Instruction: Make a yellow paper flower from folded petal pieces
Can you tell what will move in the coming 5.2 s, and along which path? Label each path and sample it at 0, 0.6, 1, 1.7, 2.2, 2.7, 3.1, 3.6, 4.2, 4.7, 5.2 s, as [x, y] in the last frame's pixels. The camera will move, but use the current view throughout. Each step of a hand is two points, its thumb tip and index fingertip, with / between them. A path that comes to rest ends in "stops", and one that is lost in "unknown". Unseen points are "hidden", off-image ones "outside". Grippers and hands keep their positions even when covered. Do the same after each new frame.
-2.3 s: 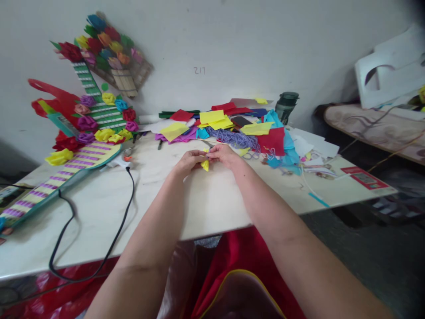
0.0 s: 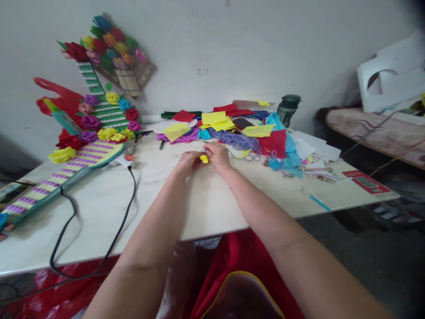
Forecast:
folded yellow paper petal bundle: [204, 159] [206, 157] [207, 153] [208, 150] [203, 149] [207, 152] [211, 156] [208, 154] [206, 153] stops
left hand: [204, 154]/[205, 153] [206, 155]/[207, 153] [207, 154]/[205, 153] [204, 153]/[203, 150] [195, 149]/[195, 147] [204, 151]/[202, 149] [211, 154]/[210, 150] [210, 153]/[207, 151] [207, 152]/[203, 151] stops
right hand: [208, 150]/[200, 149] [208, 150]/[202, 149] [208, 149]/[204, 150] [210, 150]/[208, 150] [207, 146]/[209, 148] [212, 141]/[215, 145] [210, 144]/[215, 147] [211, 144]/[214, 146] [207, 150]/[210, 152] [205, 155]/[207, 155] [205, 154]/[205, 151]

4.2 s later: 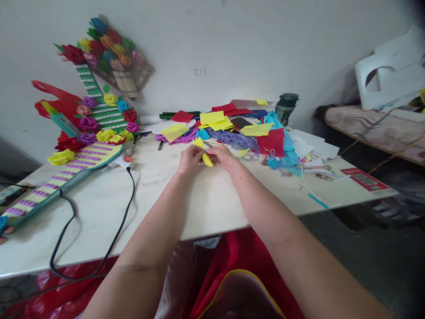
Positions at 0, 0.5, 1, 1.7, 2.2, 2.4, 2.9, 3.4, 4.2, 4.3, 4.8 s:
left hand: [205, 152]/[201, 151] [203, 153]/[200, 151] [204, 152]/[199, 149] [202, 154]/[201, 153] [202, 150]/[199, 154] [195, 144]/[196, 151] [202, 155]/[200, 153] stops

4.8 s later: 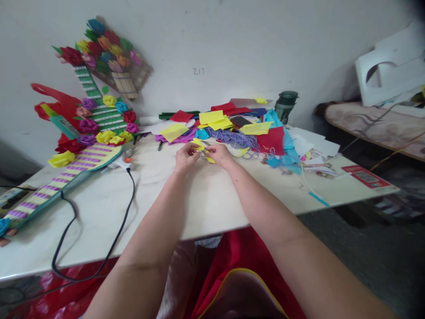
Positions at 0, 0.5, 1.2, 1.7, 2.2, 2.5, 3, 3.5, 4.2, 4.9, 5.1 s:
folded yellow paper petal bundle: [203, 150] [202, 150] [202, 150] [203, 149] [202, 149] [202, 149] [204, 148] [203, 151] [201, 152] [205, 159] [206, 160]
left hand: [199, 153]/[198, 148] [198, 152]/[197, 151] [196, 152]/[193, 150] [206, 151]/[198, 152] [201, 152]/[201, 157] [202, 150]/[198, 153] [199, 151]/[197, 154] [196, 148]/[197, 150] [193, 147]/[192, 149] [203, 155]/[198, 157] [201, 155]/[197, 156]
right hand: [204, 154]/[202, 150] [204, 154]/[202, 151] [205, 153]/[202, 147] [204, 152]/[202, 148] [204, 152]/[203, 150] [204, 151]/[204, 150] [208, 147]/[209, 150] [204, 151]/[207, 154] [210, 147]/[210, 148] [207, 143]/[217, 147] [210, 141]/[218, 146]

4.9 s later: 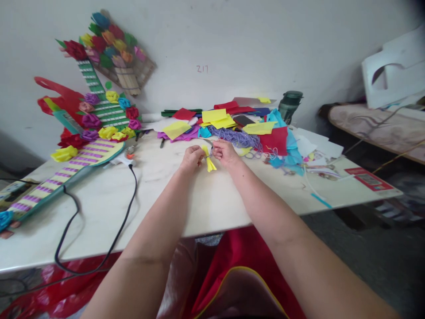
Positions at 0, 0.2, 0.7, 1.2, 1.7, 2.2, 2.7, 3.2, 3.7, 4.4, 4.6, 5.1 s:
folded yellow paper petal bundle: [208, 158] [208, 158] [202, 156] [205, 159] [205, 156] [205, 158] [207, 163] [212, 163] [197, 152] [187, 145] [185, 145] [190, 144]
black-handled scissors: hidden hidden hidden hidden hidden hidden hidden [213, 147] [213, 147] [211, 145] [218, 146] [235, 135]
strand of light purple yarn: [209, 155] [209, 155] [203, 155] hidden hidden hidden [207, 149] [208, 147] [198, 138] [200, 147] [200, 147] [205, 146]
left hand: [205, 154]/[201, 155] [204, 153]/[200, 154] [196, 147]/[196, 150] [203, 144]/[202, 146] [209, 154]/[204, 140] [209, 157]/[210, 153] [211, 158]/[209, 156] [215, 158]/[210, 159] [202, 148]/[200, 148] [188, 143]/[183, 139] [187, 145]/[184, 143] [189, 139]/[185, 144]
right hand: [210, 141]/[220, 145] [212, 139]/[221, 144] [207, 147]/[207, 144] [201, 149]/[205, 150] [205, 144]/[208, 145] [209, 141]/[211, 141] [204, 142]/[206, 141] [206, 138]/[208, 136] [208, 116]/[205, 116] [217, 150]/[216, 145] [222, 152]/[222, 146] [228, 139]/[231, 143]

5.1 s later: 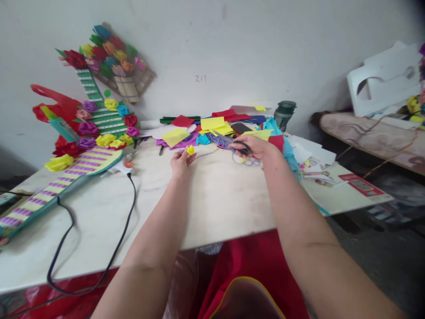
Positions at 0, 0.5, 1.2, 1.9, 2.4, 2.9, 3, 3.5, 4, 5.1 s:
folded yellow paper petal bundle: [190, 152] [199, 152] [200, 154] [197, 153] [197, 153] [191, 153] [190, 152] [191, 152] [192, 152] [193, 148]
black-handled scissors: [237, 146] [208, 149] [210, 151] [212, 153] [216, 154] [209, 161] [209, 163] [207, 163] [205, 163] [204, 160]
left hand: [189, 147]/[185, 152] [201, 149]/[196, 156] [195, 149]/[195, 151] [192, 150]/[189, 151] [191, 151]/[189, 151] [186, 150]/[187, 149] [185, 150]/[186, 149] [185, 150]/[187, 148] [186, 150]/[187, 149] [188, 148]/[189, 148]
right hand: [229, 148]/[231, 151] [204, 155]/[206, 150] unknown

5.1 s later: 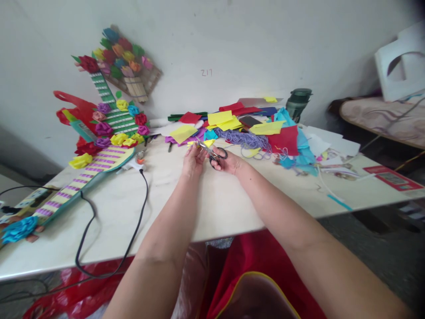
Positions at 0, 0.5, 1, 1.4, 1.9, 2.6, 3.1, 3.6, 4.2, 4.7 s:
folded yellow paper petal bundle: [201, 144] [200, 143] [200, 145] [199, 146] [199, 147] [201, 147] [191, 148] [188, 155] [199, 156] [205, 159]
black-handled scissors: [212, 153] [210, 152] [211, 152] [210, 152] [208, 154] [210, 154] [213, 155] [228, 150] [218, 152] hidden
left hand: [196, 143]/[197, 143] [192, 143]/[194, 141] [199, 143]/[200, 144] [199, 143]/[199, 144] [198, 143]/[199, 145] [202, 144]/[202, 147] [188, 144]/[189, 146] [187, 142]/[189, 145] [201, 141]/[202, 145] [210, 145]/[211, 146]
right hand: [212, 146]/[209, 157] [214, 143]/[208, 156] [211, 145]/[207, 156] [209, 144]/[205, 155] [207, 146]/[206, 155] [208, 146]/[206, 156] [212, 148]/[210, 157] [226, 154]/[226, 154] [218, 155]/[220, 154] [209, 151]/[210, 153]

